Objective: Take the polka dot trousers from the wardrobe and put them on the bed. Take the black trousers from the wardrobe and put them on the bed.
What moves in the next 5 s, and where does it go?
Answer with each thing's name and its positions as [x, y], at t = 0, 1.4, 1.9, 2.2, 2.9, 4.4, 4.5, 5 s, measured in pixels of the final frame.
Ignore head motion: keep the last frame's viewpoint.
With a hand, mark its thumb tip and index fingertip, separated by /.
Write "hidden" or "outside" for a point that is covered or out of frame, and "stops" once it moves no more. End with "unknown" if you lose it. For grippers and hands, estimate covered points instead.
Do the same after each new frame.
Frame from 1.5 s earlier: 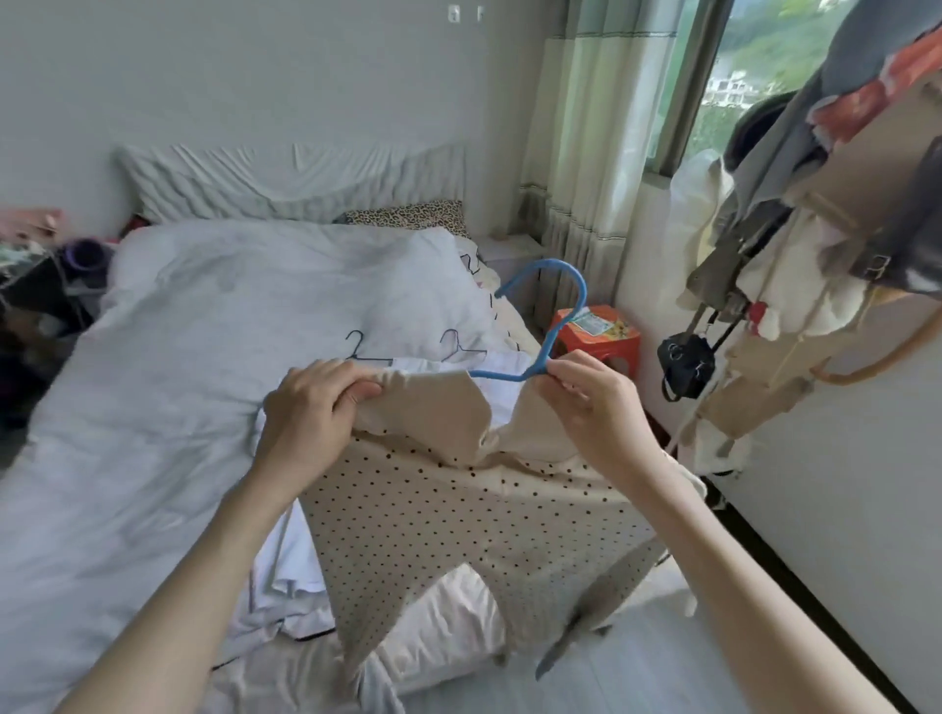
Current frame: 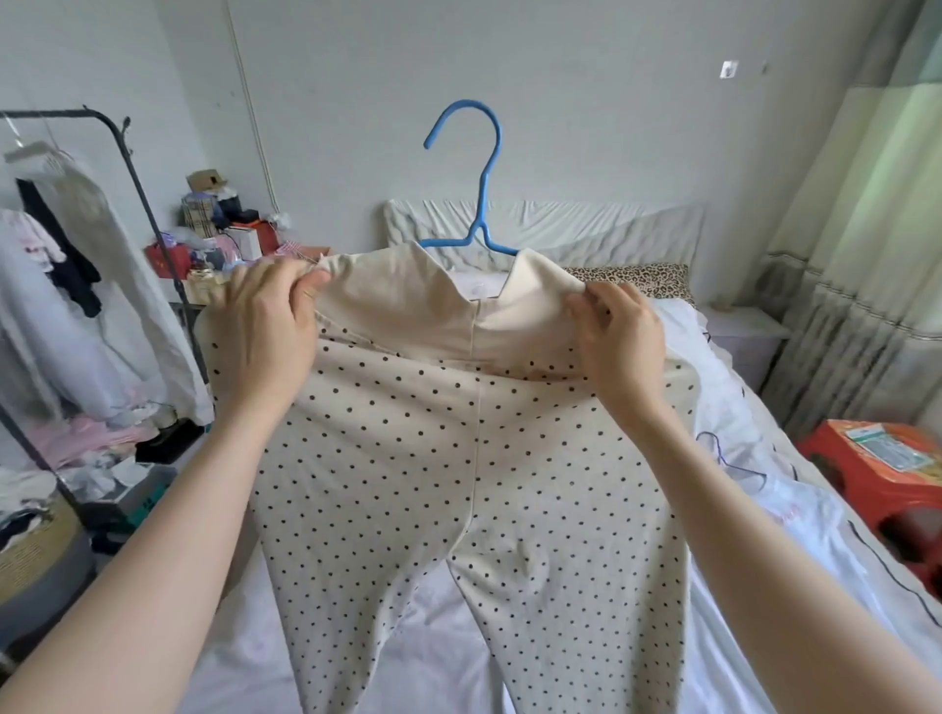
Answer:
cream polka dot trousers on blue hanger: [464, 478] [463, 526] [469, 517] [469, 517] [469, 517] hidden hidden hidden
left hand: [316, 263]/[306, 278] [409, 432]/[406, 430] [404, 463]/[405, 449] [443, 471]/[442, 464] [684, 670]/[707, 638] unknown
right hand: [576, 291]/[577, 297] [502, 432]/[504, 435] [497, 462]/[509, 443] [513, 479]/[528, 460] outside unknown

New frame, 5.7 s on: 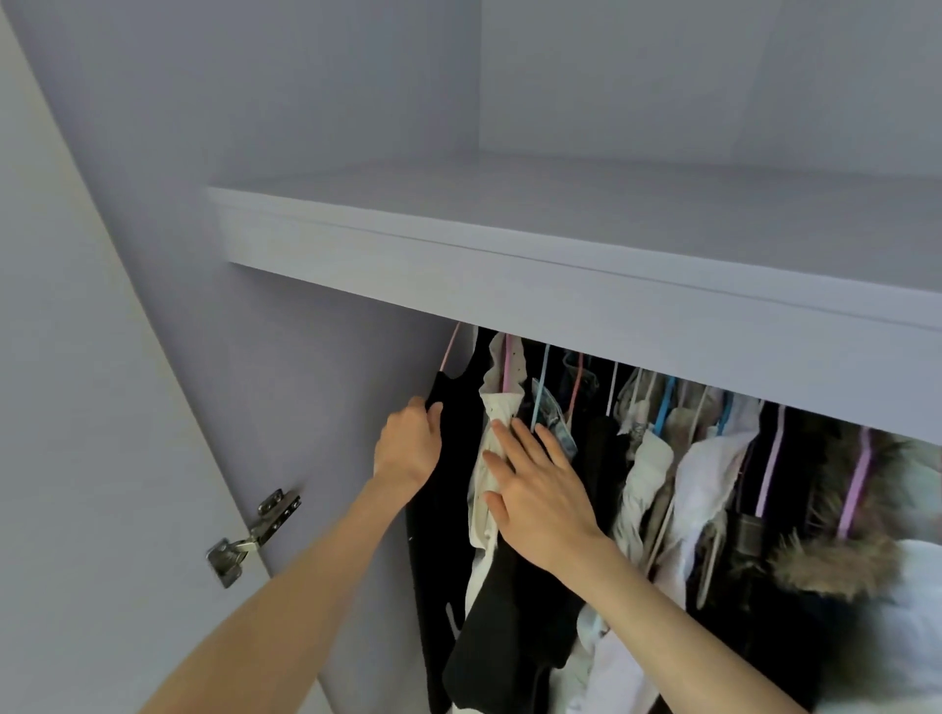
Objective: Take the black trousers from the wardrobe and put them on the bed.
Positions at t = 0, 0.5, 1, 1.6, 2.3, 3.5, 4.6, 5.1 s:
black long-sleeved top on pink hanger: [445, 508] [424, 487] [378, 639] outside outside hidden hidden hidden
left hand: [431, 398]/[424, 417] [368, 426]/[370, 442] [291, 618]/[294, 646] outside unknown
right hand: [491, 493]/[499, 472] [471, 448]/[469, 421] [318, 516]/[306, 516] outside outside unknown

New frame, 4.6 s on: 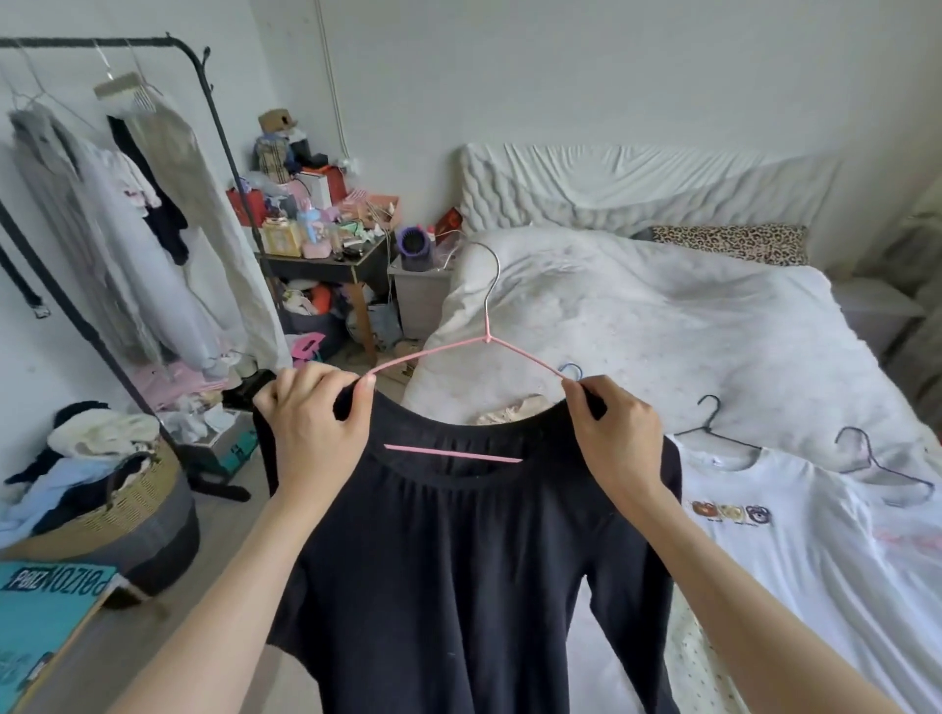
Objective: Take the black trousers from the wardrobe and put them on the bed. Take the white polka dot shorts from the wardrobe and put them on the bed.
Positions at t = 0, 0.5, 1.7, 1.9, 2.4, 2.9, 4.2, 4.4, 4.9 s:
black long-sleeved top on pink hanger: [456, 604] [471, 549] [479, 603] [473, 603] [473, 603] [473, 603] hidden hidden hidden
left hand: [364, 373]/[355, 390] [425, 353]/[422, 360] [452, 407]/[451, 395] [451, 409]/[450, 395] [526, 473]/[534, 450] outside unknown
right hand: [568, 378]/[572, 394] [541, 353]/[548, 367] [538, 417]/[549, 407] [539, 422]/[553, 404] [621, 523]/[655, 507] outside unknown

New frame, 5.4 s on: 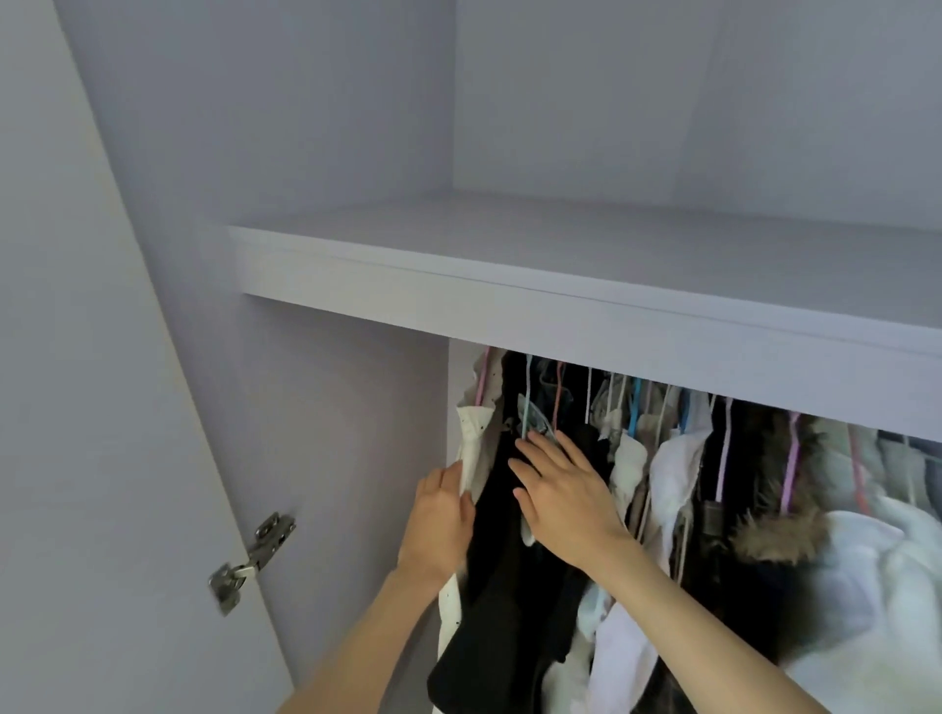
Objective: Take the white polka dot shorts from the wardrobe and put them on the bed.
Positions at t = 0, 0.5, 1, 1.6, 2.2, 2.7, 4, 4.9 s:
white polka dot trousers on pink hanger: [464, 508] [443, 542] [421, 575] outside outside hidden hidden hidden
left hand: [463, 490]/[463, 461] [440, 434]/[437, 427] [400, 504]/[404, 503] outside unknown
right hand: [523, 489]/[524, 481] [516, 491]/[524, 477] [475, 454]/[470, 422] [369, 613]/[359, 622] outside unknown

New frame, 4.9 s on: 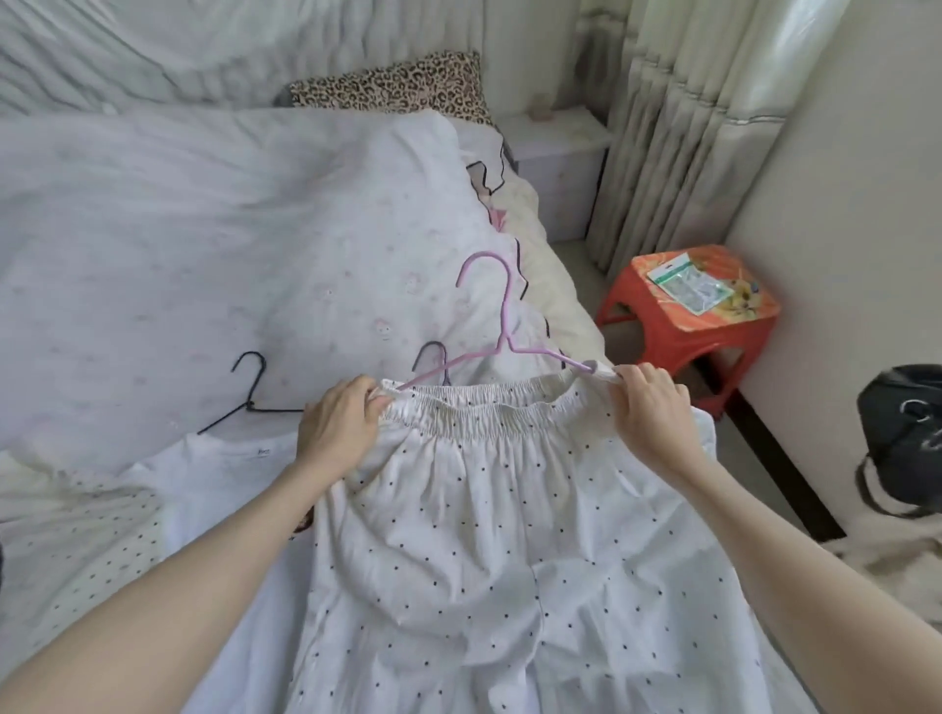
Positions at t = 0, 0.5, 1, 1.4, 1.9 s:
white polka dot trousers on pink hanger: [523, 567] [501, 560] [510, 606] stops
left hand: [381, 388]/[370, 391] [394, 402]/[391, 392] [481, 638]/[480, 595] outside/[466, 695] outside
right hand: [618, 388]/[622, 383] [559, 404]/[565, 393] [525, 600]/[541, 556] outside outside

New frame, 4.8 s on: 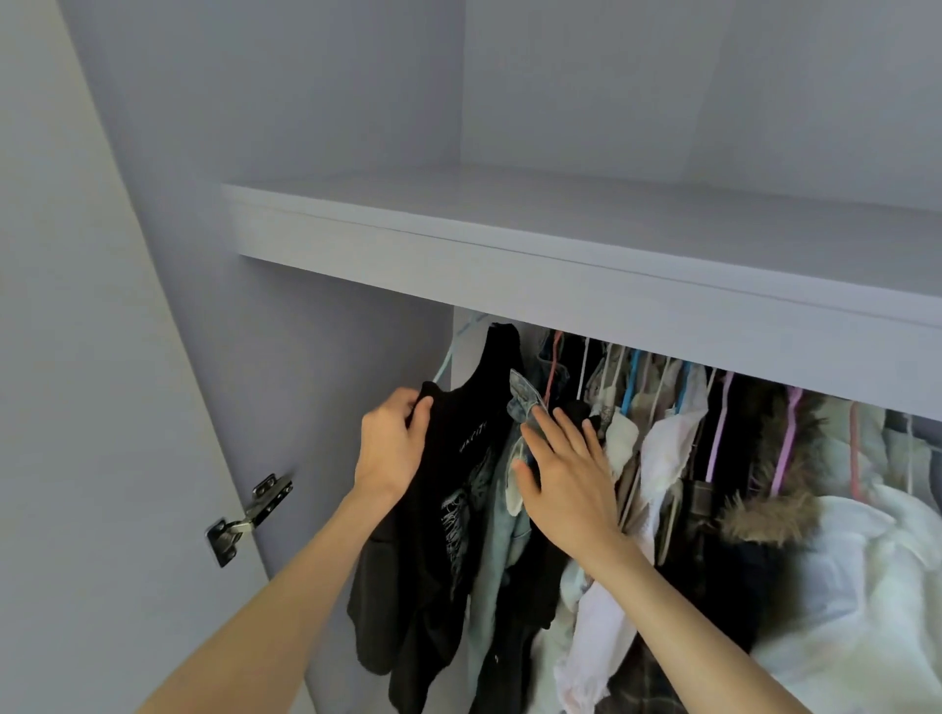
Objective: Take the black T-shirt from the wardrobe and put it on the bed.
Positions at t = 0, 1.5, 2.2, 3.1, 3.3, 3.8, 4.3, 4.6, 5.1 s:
black T-shirt on light blue hanger: [439, 523] outside outside hidden hidden hidden hidden hidden hidden
left hand: [425, 395]/[423, 408] outside unknown
right hand: [514, 458]/[522, 430] [352, 697]/[373, 713] outside unknown

